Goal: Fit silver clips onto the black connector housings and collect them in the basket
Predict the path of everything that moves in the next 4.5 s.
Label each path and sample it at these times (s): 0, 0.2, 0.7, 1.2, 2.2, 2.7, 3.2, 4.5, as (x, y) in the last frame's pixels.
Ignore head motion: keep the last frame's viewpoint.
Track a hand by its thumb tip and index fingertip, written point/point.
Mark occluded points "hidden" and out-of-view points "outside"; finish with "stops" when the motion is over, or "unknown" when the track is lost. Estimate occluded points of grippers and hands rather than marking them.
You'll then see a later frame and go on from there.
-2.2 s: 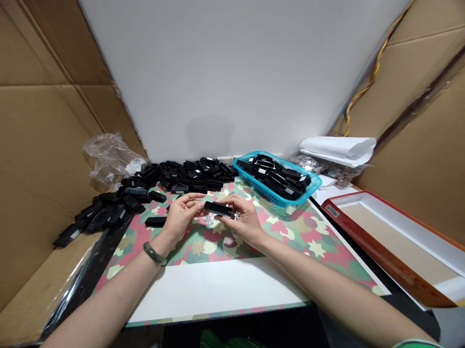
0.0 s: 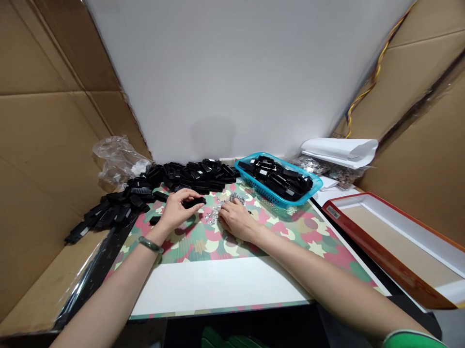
black connector housing: (193, 202) (207, 209) (212, 212) (204, 205) (213, 208) (214, 211) (214, 213) (223, 220)
left hand: (203, 203)/(201, 199) (207, 204)/(208, 198) (205, 205)/(207, 199) (207, 202)/(200, 197) (217, 214)/(216, 201) (214, 214)/(217, 209) (214, 215)/(218, 211) (218, 219)/(217, 207)
right hand: (222, 216)/(222, 221) (225, 215)/(223, 218) (226, 212)/(226, 216) (224, 205)/(225, 207) (219, 210)/(220, 208) (219, 211)/(218, 204) (220, 214)/(216, 204) (217, 224)/(213, 213)

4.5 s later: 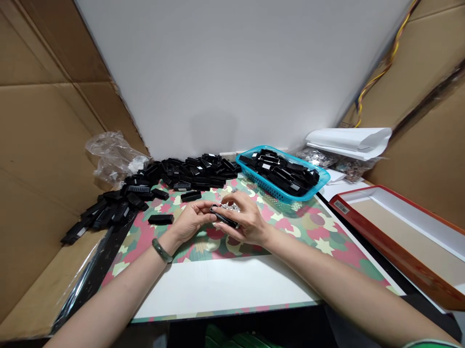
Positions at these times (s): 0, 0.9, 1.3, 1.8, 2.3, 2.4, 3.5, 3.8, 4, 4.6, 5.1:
black connector housing: (225, 218) (223, 217) (221, 215) (221, 216) (224, 208) (219, 209) (215, 205) (207, 205) (189, 193) (190, 196) (203, 199)
left hand: (219, 217)/(218, 204) (213, 212)/(216, 211) (211, 214)/(215, 205) (212, 216)/(211, 205) (220, 219)/(222, 206) (218, 213)/(219, 205) (220, 215)/(218, 199) (215, 208)/(216, 200) (198, 193)/(196, 187) (200, 197)/(199, 191) (205, 202)/(207, 194)
right hand: (218, 223)/(213, 211) (221, 221)/(213, 217) (222, 222)/(211, 218) (222, 224)/(211, 218) (219, 211)/(217, 201) (223, 203)/(217, 199) (227, 200)/(227, 208) (224, 199)/(220, 204) (230, 196)/(227, 199) (239, 193)/(234, 194) (233, 194)/(231, 196)

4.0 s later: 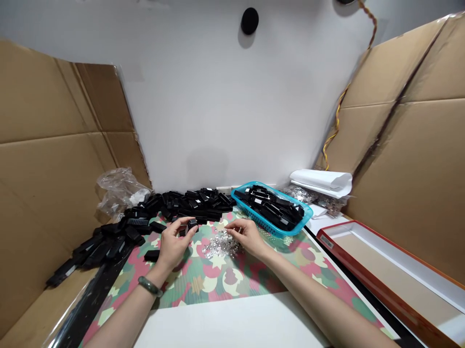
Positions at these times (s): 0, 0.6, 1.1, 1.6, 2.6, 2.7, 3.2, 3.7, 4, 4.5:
black connector housing: (188, 226) (189, 230) (201, 233) (203, 228) (213, 230) (213, 230) (213, 232) (213, 236) (212, 234) (211, 239)
left hand: (197, 227)/(195, 220) (198, 230)/(197, 225) (203, 236)/(204, 228) (202, 234)/(201, 228) (208, 240)/(209, 233) (209, 240)/(209, 234) (211, 241)/(207, 229) (208, 237)/(210, 233) stops
right hand: (226, 230)/(224, 233) (234, 227)/(230, 227) (229, 228)/(226, 230) (219, 223)/(219, 225) (206, 234)/(209, 240) (206, 234)/(208, 240) (217, 226)/(217, 223) (217, 229)/(212, 234) (217, 228)/(213, 233) (213, 243)/(204, 237)

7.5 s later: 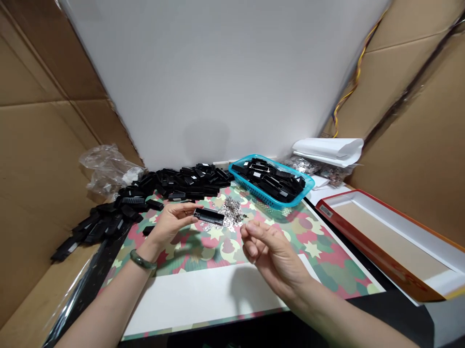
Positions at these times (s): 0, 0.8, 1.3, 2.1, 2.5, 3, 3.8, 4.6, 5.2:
black connector housing: (209, 217) (214, 221) (219, 221) (218, 219) (221, 217) (221, 223) (215, 219) hidden hidden
left hand: (200, 218)/(202, 207) (206, 224)/(206, 213) (208, 227)/(210, 215) (209, 219)/(206, 215) (210, 222)/(210, 210) (207, 214)/(211, 213) (206, 212)/(207, 213) (213, 219)/(213, 211) (218, 220)/(217, 221)
right hand: (246, 224)/(246, 233) (222, 210)/(217, 221) (222, 219)/(217, 223) (220, 220)/(217, 224) (220, 223)/(220, 214) (219, 229)/(223, 221) (215, 228)/(215, 222) (225, 206)/(213, 215) (224, 215)/(216, 229)

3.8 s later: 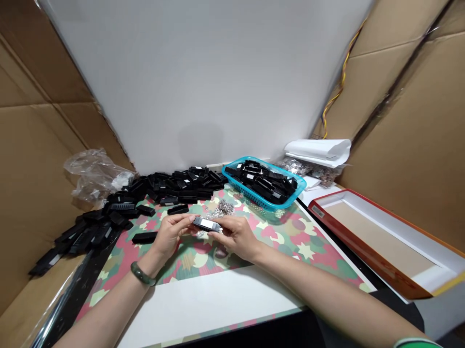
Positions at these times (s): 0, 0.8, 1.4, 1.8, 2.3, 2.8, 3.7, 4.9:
left hand: (197, 217)/(198, 217) (204, 224)/(205, 216) (209, 225)/(208, 225) (206, 226)/(204, 223) (203, 224)/(201, 224) (202, 225)/(199, 226) (201, 220)/(203, 219) (202, 224)/(208, 226)
right hand: (207, 233)/(207, 227) (217, 210)/(204, 219) (217, 219)/(207, 234) (218, 218)/(200, 227) (217, 219)/(199, 226) (217, 222)/(199, 225) (213, 231)/(198, 226) (215, 228)/(198, 229)

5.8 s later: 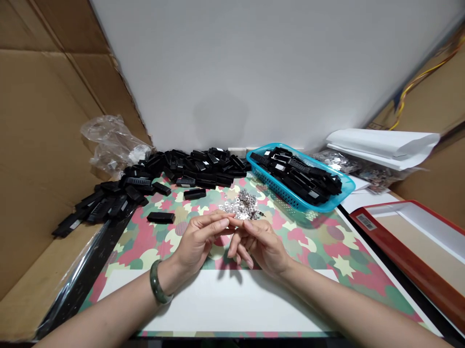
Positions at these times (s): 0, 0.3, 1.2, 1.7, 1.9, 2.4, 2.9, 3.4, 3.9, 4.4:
black connector housing: (161, 217) (161, 217) (161, 217) (161, 217) (161, 217) (161, 217) (161, 217) (163, 219) (210, 213) (224, 221)
left hand: (230, 220)/(235, 219) (230, 221)/(235, 220) (223, 209)/(227, 210) (229, 224)/(236, 224) (230, 225)/(237, 230) (230, 224)/(234, 228) (213, 201)/(215, 200) (174, 225)/(174, 209) (214, 214)/(208, 203) (230, 216)/(223, 209)
right hand: (243, 220)/(221, 220) (242, 220)/(221, 219) (241, 219)/(219, 215) (238, 241)/(225, 225) (237, 245)/(225, 231) (237, 245)/(223, 231) (241, 217)/(247, 224) (250, 202)/(254, 208) (231, 215)/(229, 211) (229, 217)/(225, 226)

